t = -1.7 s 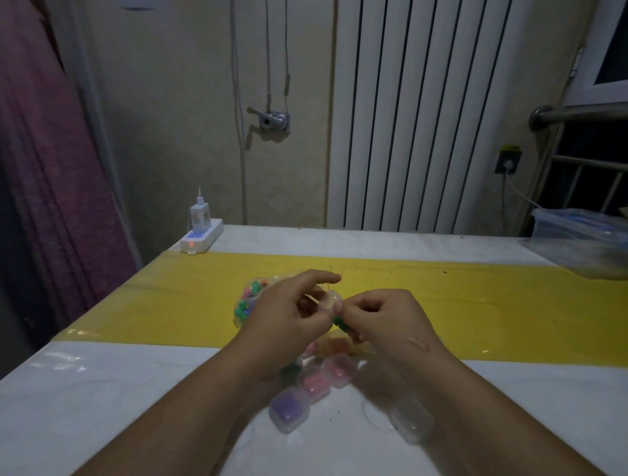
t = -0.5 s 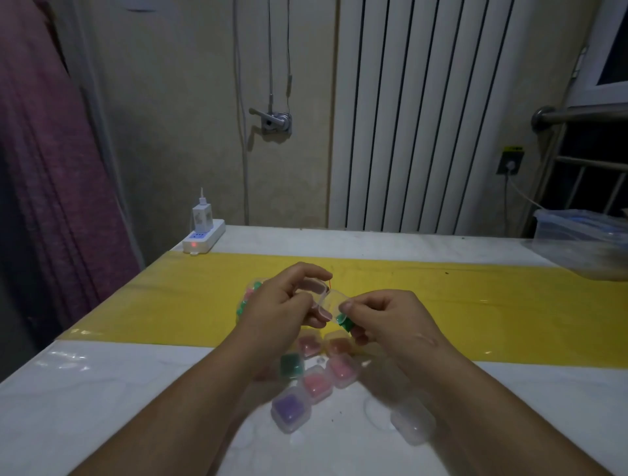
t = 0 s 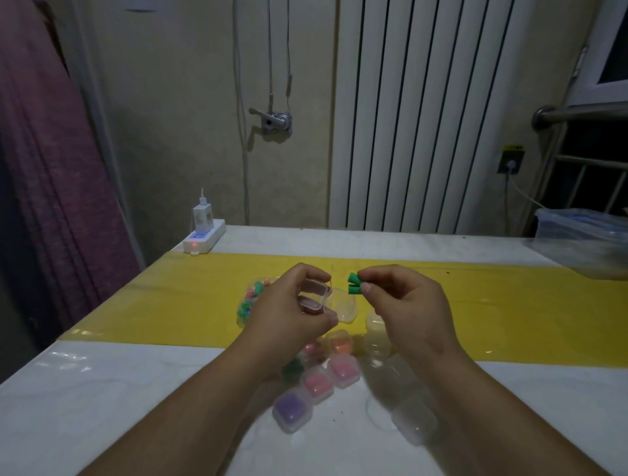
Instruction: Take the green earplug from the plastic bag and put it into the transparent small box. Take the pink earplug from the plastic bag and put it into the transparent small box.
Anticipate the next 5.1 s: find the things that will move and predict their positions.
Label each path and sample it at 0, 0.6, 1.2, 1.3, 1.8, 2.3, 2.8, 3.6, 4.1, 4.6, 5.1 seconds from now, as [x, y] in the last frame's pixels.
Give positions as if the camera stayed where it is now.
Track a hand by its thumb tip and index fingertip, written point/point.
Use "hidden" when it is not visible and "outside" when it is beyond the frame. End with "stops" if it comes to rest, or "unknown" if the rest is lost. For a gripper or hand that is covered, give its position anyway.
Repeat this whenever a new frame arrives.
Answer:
pair of green earplugs: [354, 284] [334, 292] [340, 297] [345, 296] [343, 295] [354, 300] [366, 398] [346, 378] stops
small transparent box: [326, 299] [320, 294] [322, 296] [331, 295] [342, 296] [354, 300] [365, 397] [345, 378] stops
clear plastic bag of colorful earplugs: [257, 298] [257, 298] [257, 298] [257, 298] [257, 298] [257, 298] [257, 298] [282, 293] [271, 292] stops
left hand: [338, 314]/[332, 279] [340, 313]/[323, 278] [342, 313]/[328, 275] [328, 284]/[320, 262] [332, 299]/[335, 280] [318, 289]/[323, 277] [277, 272]/[284, 264] [271, 289]/[278, 269] [253, 297]/[250, 260] [254, 295]/[256, 268] [250, 299]/[255, 265]
right hand: [362, 284]/[358, 277] [341, 293]/[335, 290] [347, 293]/[360, 280] [352, 292]/[362, 279] [347, 289]/[351, 286] [357, 292]/[357, 289] [362, 386]/[369, 364] [333, 299]/[314, 296] [297, 301]/[296, 300] [288, 281]/[281, 284] [281, 289]/[271, 288]

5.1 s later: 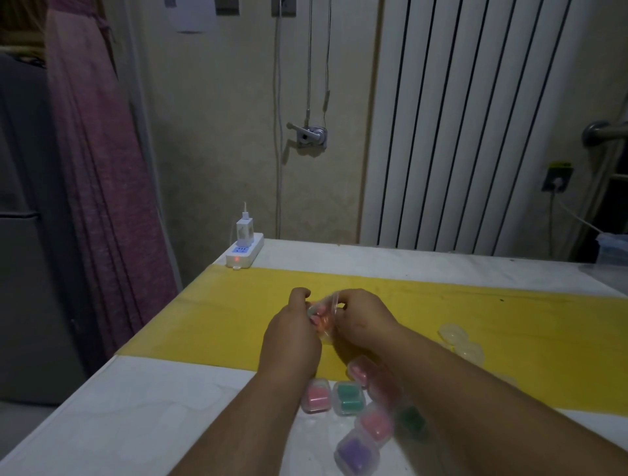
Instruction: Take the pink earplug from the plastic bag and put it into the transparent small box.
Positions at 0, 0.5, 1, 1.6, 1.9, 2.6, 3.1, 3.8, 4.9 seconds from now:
pair of pink earplugs: hidden hidden [378, 313] [417, 335] [410, 346] [410, 343] [418, 342] [438, 333] [421, 348]
small transparent box: outside outside outside outside outside outside outside outside [395, 337]
clear plastic bag of colorful earplugs: [322, 316] [321, 313] [338, 319] [333, 325] stops
left hand: [302, 322]/[306, 286] [299, 318]/[305, 285] [303, 322]/[306, 288] [403, 330]/[417, 320] [408, 341]/[401, 341] [410, 334]/[403, 327] [411, 333]/[411, 335] outside/[512, 444] [407, 353]/[405, 313]
right hand: [331, 313]/[320, 310] [324, 312]/[326, 315] [373, 304]/[389, 318] [413, 330]/[429, 347] [405, 342]/[417, 352] [408, 351]/[419, 335] [419, 337]/[417, 333] [438, 329]/[438, 326] [420, 341]/[419, 340]

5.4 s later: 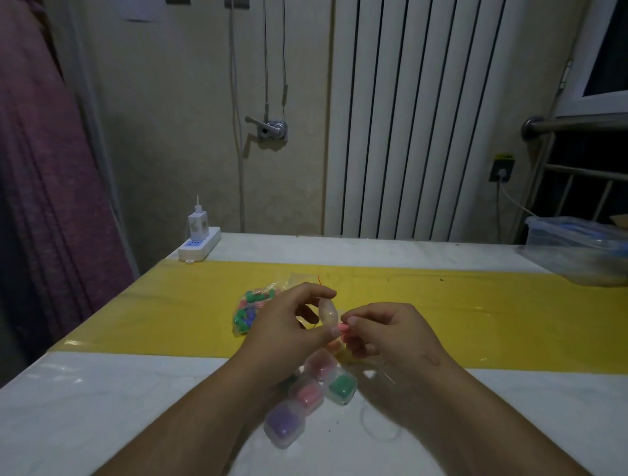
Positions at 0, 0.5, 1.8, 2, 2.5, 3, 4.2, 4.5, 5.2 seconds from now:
pair of pink earplugs: [343, 329] hidden hidden hidden hidden hidden hidden hidden [357, 299]
left hand: [345, 326]/[339, 292] [341, 327]/[338, 293] [338, 327]/[338, 289] [330, 321]/[336, 288] [325, 310]/[334, 291] [334, 308]/[333, 295] [342, 321]/[342, 291] [338, 318]/[343, 302] [330, 326]/[331, 294]
right hand: [348, 320]/[339, 324] [337, 317]/[334, 336] [342, 312]/[337, 318] [341, 313]/[335, 310] [337, 315]/[334, 310] [343, 314]/[334, 314] [340, 311]/[336, 332] [340, 324]/[344, 344] [358, 296]/[358, 290]

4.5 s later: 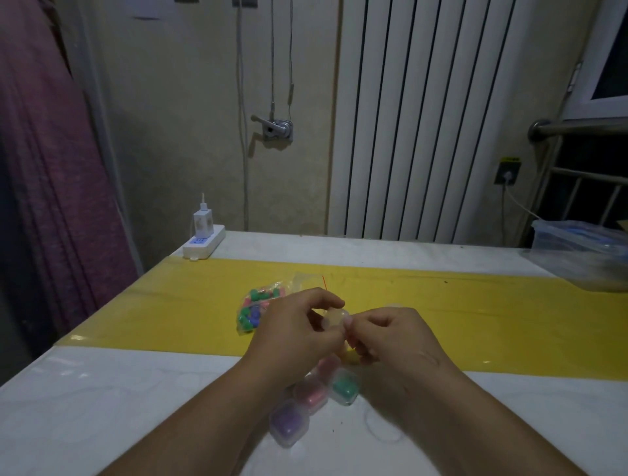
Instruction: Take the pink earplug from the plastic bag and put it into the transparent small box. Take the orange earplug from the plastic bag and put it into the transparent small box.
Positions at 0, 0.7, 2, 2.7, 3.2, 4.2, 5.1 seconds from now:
pair of pink earplugs: hidden [362, 300] [356, 310] [373, 301] [354, 357] [348, 363] [348, 363]
small transparent box: [336, 320] [331, 315] [351, 310] [374, 301] [353, 357] [348, 363] [348, 363]
left hand: [343, 319]/[348, 302] [335, 327]/[336, 294] [337, 309]/[341, 294] [307, 288]/[312, 279] [273, 287]/[289, 274] [245, 294]/[247, 287] [243, 297]/[249, 288]
right hand: [345, 325]/[348, 344] [364, 297]/[363, 291] [346, 306]/[358, 298] [378, 297]/[375, 293] [352, 348]/[359, 345] [306, 305]/[296, 310] [258, 307]/[271, 306]

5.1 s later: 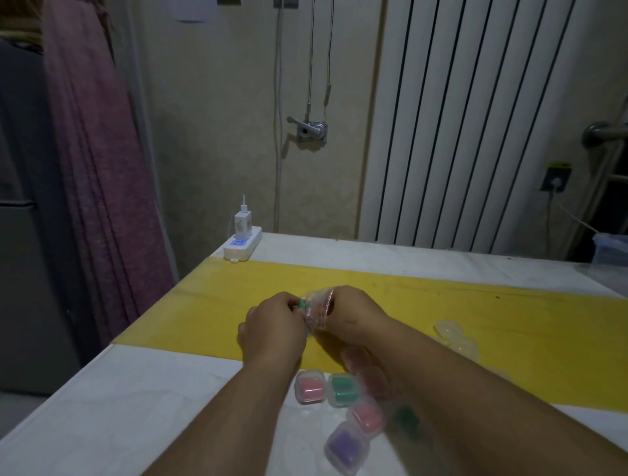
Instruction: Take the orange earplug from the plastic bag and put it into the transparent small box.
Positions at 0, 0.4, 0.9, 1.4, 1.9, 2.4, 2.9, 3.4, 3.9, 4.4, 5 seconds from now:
pair of orange earplugs: [322, 310] [323, 308] [356, 301] [424, 314] [414, 318] [418, 321] [412, 331] [457, 311] [454, 316] [438, 333] [429, 343]
small transparent box: [472, 408] [472, 408] [472, 408] [472, 408] [472, 408] [472, 408] [472, 408] [472, 408] [459, 412] [408, 329] [405, 331]
clear plastic bag of colorful earplugs: [315, 309] [317, 308] [324, 312] stops
left hand: [289, 304]/[294, 295] [290, 304]/[294, 295] [289, 305]/[294, 301] [394, 305]/[408, 309] [406, 331]/[404, 317] [403, 339]/[397, 325] [402, 342]/[402, 315] [459, 365]/[459, 347] [483, 430]/[476, 399] [410, 341]/[431, 303] [400, 335]/[417, 309]
right hand: [304, 316]/[316, 314] [308, 312]/[324, 306] [355, 301]/[352, 303] [423, 320]/[413, 305] [414, 321]/[401, 307] [435, 320]/[434, 312] [421, 324]/[419, 321] [457, 309]/[465, 307] [453, 311]/[459, 308] [440, 328]/[433, 324] [405, 330]/[410, 339]

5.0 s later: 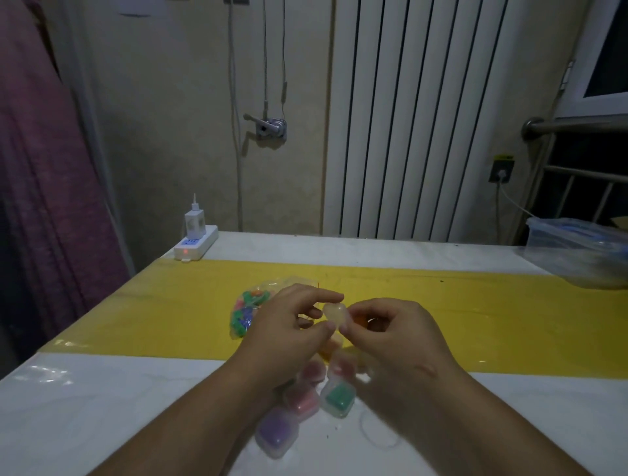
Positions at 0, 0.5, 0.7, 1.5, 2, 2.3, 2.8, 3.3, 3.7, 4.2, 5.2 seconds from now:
pair of orange earplugs: [358, 324] [348, 333] [347, 333] [341, 332] [348, 321] [343, 331] [350, 330] [357, 328] [349, 305] [339, 311] [340, 309]
small transparent box: [337, 315] [335, 310] [337, 314] [331, 311] [332, 312] [332, 308] [332, 314] [336, 314] [326, 315] [323, 312] [339, 309]
left hand: [332, 319]/[346, 293] [338, 326]/[331, 308] [334, 320]/[345, 289] [340, 316]/[331, 305] [340, 306]/[350, 296] [342, 317]/[332, 301] [339, 321]/[339, 302] [329, 314]/[342, 295] [336, 321]/[338, 293] [338, 322]/[338, 293] [331, 304]/[330, 285]
right hand: [335, 314]/[340, 322] [341, 314]/[339, 329] [337, 318]/[339, 319] [337, 316]/[338, 338] [346, 309]/[340, 319] [339, 314]/[335, 334] [336, 318]/[335, 335] [349, 311]/[346, 320] [353, 301]/[355, 292] [341, 302]/[339, 298] [357, 294]/[341, 301]

